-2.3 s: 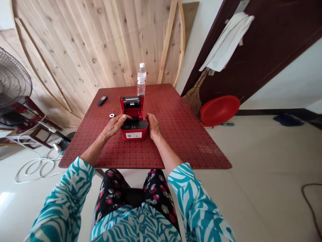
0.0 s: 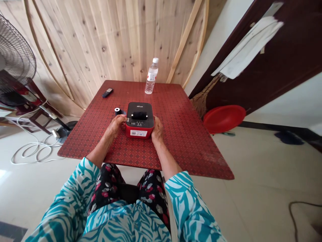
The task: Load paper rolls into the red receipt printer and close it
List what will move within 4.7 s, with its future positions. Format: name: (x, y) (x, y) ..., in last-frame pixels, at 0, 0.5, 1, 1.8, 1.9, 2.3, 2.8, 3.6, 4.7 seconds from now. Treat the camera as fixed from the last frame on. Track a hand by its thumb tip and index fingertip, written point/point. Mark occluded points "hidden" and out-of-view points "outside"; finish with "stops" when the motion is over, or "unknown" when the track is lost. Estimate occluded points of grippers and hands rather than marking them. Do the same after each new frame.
black paper roll with white core: (139, 118) (139, 118) (139, 118) (138, 116) (138, 115) (139, 113) (120, 95) (112, 107) hidden
black paper roll with white core: (117, 111) (117, 111) (117, 111) (117, 111) (117, 111) (117, 111) (117, 111) (117, 111) (123, 102)
left hand: (127, 118)/(125, 118) (126, 119)/(125, 117) (127, 112)/(128, 111) (140, 112)/(141, 112) (140, 114)/(143, 111) (138, 115)/(144, 112) (121, 100)/(118, 91) (110, 110)/(107, 105) (122, 102)/(125, 100)

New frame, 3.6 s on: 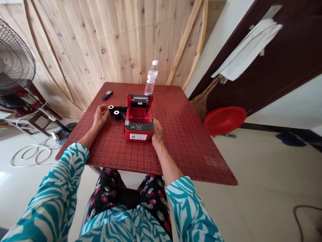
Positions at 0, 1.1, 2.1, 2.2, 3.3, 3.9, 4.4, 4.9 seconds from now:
black paper roll with white core: (117, 115) (122, 106) (137, 118) (138, 119) hidden hidden hidden hidden
left hand: (110, 113)/(106, 107) (122, 105)/(125, 103) (140, 118)/(141, 120) (142, 117)/(142, 119) (128, 119)/(130, 117) (124, 123)/(129, 117) (125, 123)/(127, 119) (127, 121)/(128, 119)

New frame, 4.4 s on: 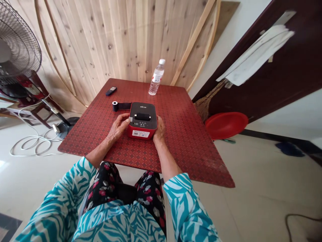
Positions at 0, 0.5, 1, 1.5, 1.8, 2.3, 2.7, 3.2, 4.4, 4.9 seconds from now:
black paper roll with white core: (115, 106) (115, 106) (115, 106) (115, 106) (115, 106) (115, 106) (115, 106) hidden (114, 105) (94, 94)
black paper roll with white core: hidden hidden hidden (143, 117) (143, 117) (143, 114) (144, 113) (145, 102) (122, 110) (122, 110)
left hand: (128, 119)/(130, 115) (130, 117)/(131, 116) (131, 117)/(129, 116) (131, 118)/(128, 115) (131, 113)/(130, 111) (140, 113)/(148, 115) (141, 116)/(146, 116) (140, 106)/(142, 99) (116, 110)/(115, 104) (95, 97)/(96, 91)

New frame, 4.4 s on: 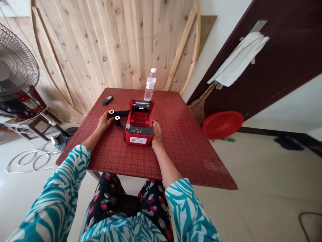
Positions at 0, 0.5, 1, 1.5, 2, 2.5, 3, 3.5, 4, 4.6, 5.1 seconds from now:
black paper roll with white core: (112, 114) (91, 106) (139, 121) (139, 121) (141, 125) stops
left hand: (114, 119)/(112, 112) (92, 109)/(93, 103) (138, 123)/(141, 119) (137, 124)/(142, 125) (137, 124)/(140, 127) (133, 124)/(135, 124) (126, 123)/(133, 122) (119, 123)/(125, 117) (127, 124)/(125, 124) stops
right hand: (155, 123)/(151, 121) (154, 123)/(150, 120) (153, 123)/(149, 120) (153, 122)/(149, 120) (158, 112)/(156, 110) (159, 113)/(152, 113) (160, 123)/(150, 121) (162, 123)/(157, 118) (158, 123)/(152, 121) stops

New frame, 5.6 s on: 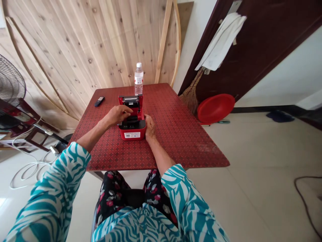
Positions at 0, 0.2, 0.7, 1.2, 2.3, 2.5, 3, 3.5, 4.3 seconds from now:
black paper roll with white core: (132, 120) (132, 119) (133, 118) (109, 104) (101, 115) stops
black paper roll with white core: (110, 118) (110, 118) (110, 118) (110, 118) (111, 120) (105, 117) (120, 107) (130, 118) (132, 121)
left hand: (129, 116)/(130, 114) (131, 118)/(134, 115) (131, 118)/(135, 114) (111, 111)/(108, 104) (112, 123)/(109, 117) (110, 119)/(106, 115) (118, 112)/(122, 107) (129, 119)/(133, 118) (125, 121)/(130, 123)
right hand: (148, 116)/(142, 115) (147, 116)/(142, 115) (147, 116)/(142, 115) (147, 116)/(142, 115) (147, 117)/(142, 115) (147, 117)/(142, 115) (147, 116)/(142, 115) (146, 116)/(142, 115) (148, 100)/(145, 99)

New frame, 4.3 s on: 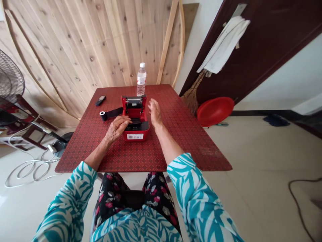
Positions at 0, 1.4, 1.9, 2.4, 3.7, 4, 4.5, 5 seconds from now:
left hand: (128, 122)/(132, 124) (114, 119)/(117, 117) (123, 124)/(124, 121) (122, 124)/(123, 120) (123, 125)/(120, 122) (123, 121)/(121, 116) (132, 120)/(140, 115) (135, 115)/(136, 110)
right hand: (151, 101)/(147, 100) (153, 117)/(148, 114) (151, 117)/(144, 117) stops

